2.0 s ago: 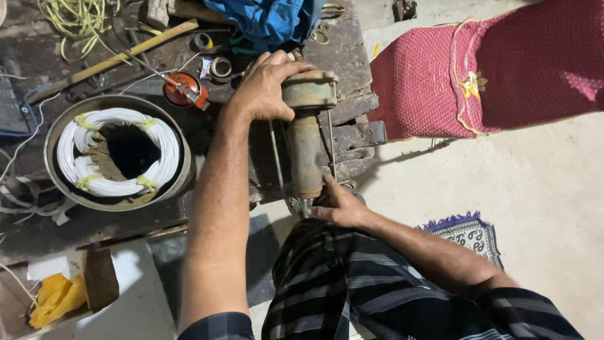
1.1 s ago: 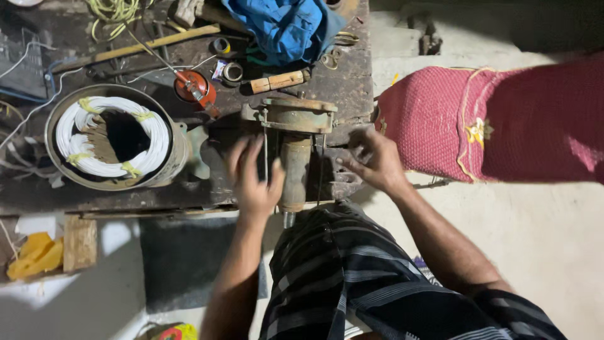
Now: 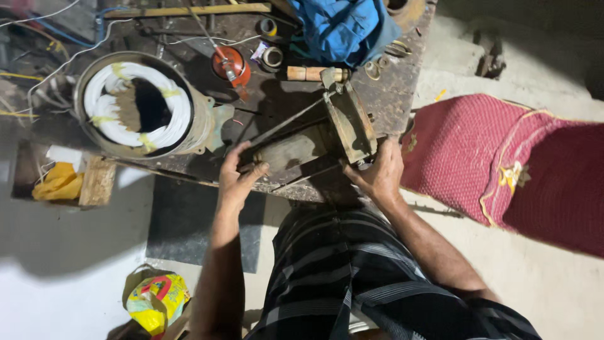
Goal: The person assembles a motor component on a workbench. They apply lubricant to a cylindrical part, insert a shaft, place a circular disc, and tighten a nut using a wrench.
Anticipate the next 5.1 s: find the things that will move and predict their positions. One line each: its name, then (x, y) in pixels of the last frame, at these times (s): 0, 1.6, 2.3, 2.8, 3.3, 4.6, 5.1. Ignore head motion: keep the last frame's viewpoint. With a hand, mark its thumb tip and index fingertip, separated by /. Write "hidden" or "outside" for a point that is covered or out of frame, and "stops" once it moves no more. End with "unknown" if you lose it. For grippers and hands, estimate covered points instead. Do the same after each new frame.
blue cloth: (340, 28) (340, 28) hidden hidden outside outside outside
large metal scissors: (391, 51) (391, 51) (391, 51) (391, 51) (363, 37) (386, 122) (372, 136)
wooden-handled hammer: outside outside outside outside outside (285, 1) (274, 8)
left hand: (266, 166)/(253, 146) (309, 164)/(293, 130) (284, 95)/(258, 62) unknown
right hand: (345, 163)/(378, 142) (381, 131)/(392, 116) unknown

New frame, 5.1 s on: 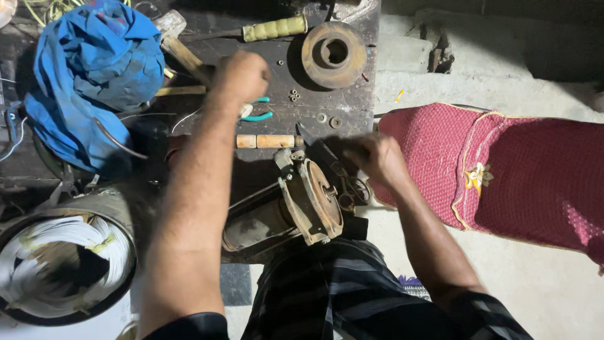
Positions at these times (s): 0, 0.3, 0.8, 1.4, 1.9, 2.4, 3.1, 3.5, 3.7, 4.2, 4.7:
small metal shaft key: hidden hidden hidden hidden (340, 140) (365, 177) (379, 202) (343, 191) (333, 187) stops
left hand: (260, 83)/(264, 82) (289, 96)/(286, 94) (288, 93)/(286, 91) (297, 91)/(295, 89) (335, 144)/(336, 144) (357, 182)/(364, 184) (381, 214)/(377, 208) (282, 219)/(277, 212) (283, 242)/(265, 221) (278, 235)/(253, 201) (280, 234)/(257, 205)
right hand: (347, 149)/(346, 142) (329, 141)/(330, 130) (331, 158)/(332, 149) (330, 163)/(334, 149) (349, 155)/(347, 133) (378, 186)/(378, 174) (381, 200)/(384, 192) (351, 193)/(351, 189) (340, 189)/(339, 184) (339, 194)/(339, 188) (344, 193)/(340, 191)

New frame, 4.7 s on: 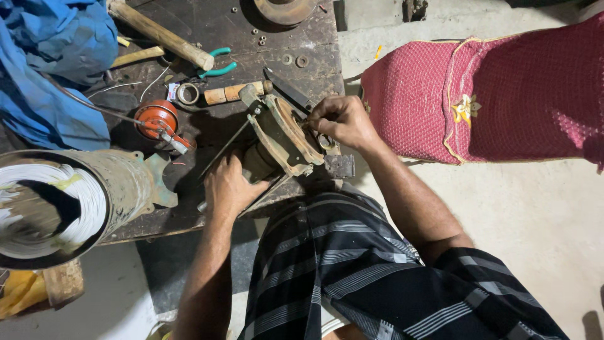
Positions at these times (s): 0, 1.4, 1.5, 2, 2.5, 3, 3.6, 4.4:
right hand: (318, 123)/(313, 121) (310, 131)/(304, 126) (310, 131)/(305, 127) (311, 132)/(304, 118) (308, 133)/(305, 127) (312, 130)/(305, 125) stops

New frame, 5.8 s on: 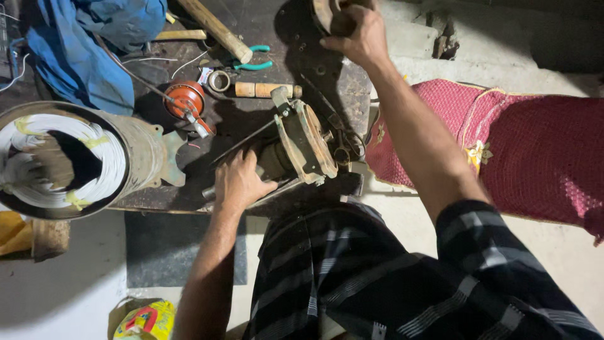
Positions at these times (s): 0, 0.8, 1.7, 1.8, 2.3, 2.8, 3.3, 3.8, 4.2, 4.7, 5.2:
motor rotor assembly with end housing and long bolts: (277, 159) (284, 170) stops
large metal scissors: (336, 124) (336, 124) (343, 130) (341, 129) (345, 116) (354, 68) (361, 26) (336, 26) (331, 23) stops
rusty round impeller disc: (338, 13) (409, 127) (464, 177) (462, 177) (463, 178) (463, 196) (475, 222) (482, 225) (450, 177) (411, 226) (402, 220)
left hand: (274, 182)/(252, 150) (290, 179)/(280, 169) (365, 151)/(370, 135) (365, 150)/(370, 131) (368, 117)/(374, 100) outside (407, 23)/(404, 23) (373, 43)/(379, 35) (428, 159)/(431, 90) (398, 246)/(396, 165) (388, 238)/(381, 190)
right hand: (326, 47)/(342, 15) (448, 132)/(413, 107) (496, 180)/(465, 154) (495, 177)/(464, 152) (491, 175)/(460, 152) (487, 195)/(462, 173) (497, 225)/(474, 202) (504, 227)/(481, 202) (481, 169)/(438, 144) (450, 197)/(402, 166) (447, 212)/(403, 169)

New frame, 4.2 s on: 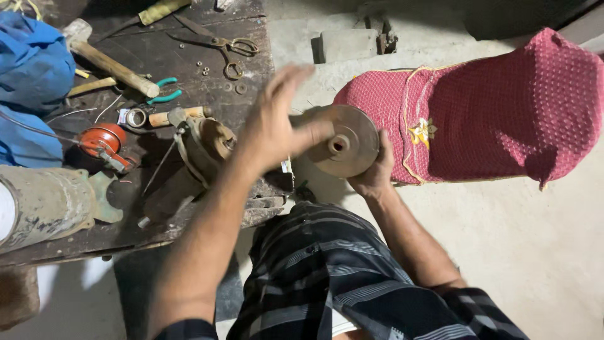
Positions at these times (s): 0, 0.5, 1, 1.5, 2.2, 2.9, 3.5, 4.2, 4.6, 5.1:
motor rotor assembly with end housing and long bolts: (191, 176) (191, 176) (191, 176) (191, 176) (191, 176) (200, 166) (211, 173) (223, 171) (225, 168) (233, 162)
rusty round impeller disc: (342, 142) (304, 176) (300, 170) (313, 155) (282, 147) (264, 120) (270, 124) (249, 121) stops
left hand: (324, 132)/(303, 70) (322, 221)/(280, 141) (311, 216)/(282, 169) (320, 202)/(306, 158) (309, 179)/(270, 147) (208, 193)/(172, 165) (209, 205)/(186, 172) (227, 216)/(196, 178) (230, 216)/(197, 178) (239, 210)/(204, 176)
right hand: (388, 132)/(350, 121) (357, 162)/(315, 147) (345, 174)/(314, 149) (334, 156)/(320, 120) (305, 148)/(289, 122) (279, 113)/(262, 95) (289, 114)/(271, 104) (262, 106)/(240, 105) (254, 114)/(234, 105) (260, 109)/(237, 104)

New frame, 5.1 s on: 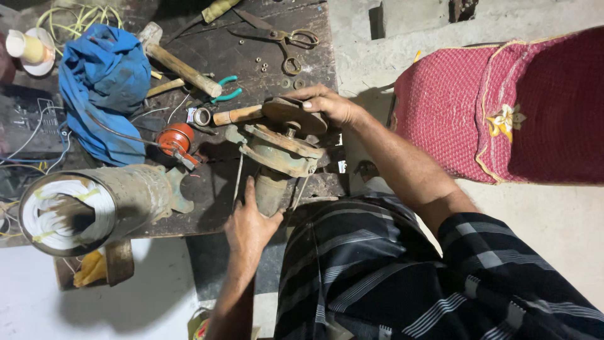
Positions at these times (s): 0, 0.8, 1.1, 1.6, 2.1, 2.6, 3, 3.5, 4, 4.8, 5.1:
motor rotor assembly with end housing and long bolts: (276, 172) (279, 173) (278, 172) (282, 186) (282, 186) (282, 186) (282, 186) (282, 186) (282, 186) (272, 185) (273, 184)
rusty round impeller disc: (294, 117) (291, 114) (302, 91) (331, 76) (314, 101) (309, 108) (306, 114) (338, 95) (341, 103) (315, 121) (311, 122)
left hand: (281, 210)/(248, 175) (288, 211)/(252, 176) (282, 210)/(252, 176) (266, 205)/(249, 174) (284, 130)/(319, 98) (283, 133)/(315, 106) (287, 128)/(313, 109) (273, 152)/(293, 145) (269, 155)/(289, 151) (260, 228)/(239, 198) (264, 232)/(242, 201)
right hand: (306, 109)/(283, 99) (302, 98)/(279, 99) (327, 64)/(299, 68) (378, 41)/(330, 41) (356, 62)/(306, 68) (343, 66)/(300, 76) (335, 70)/(292, 80) (374, 61)/(334, 65) (377, 74)/(339, 77) (332, 93)/(310, 102) (325, 95)/(304, 102)

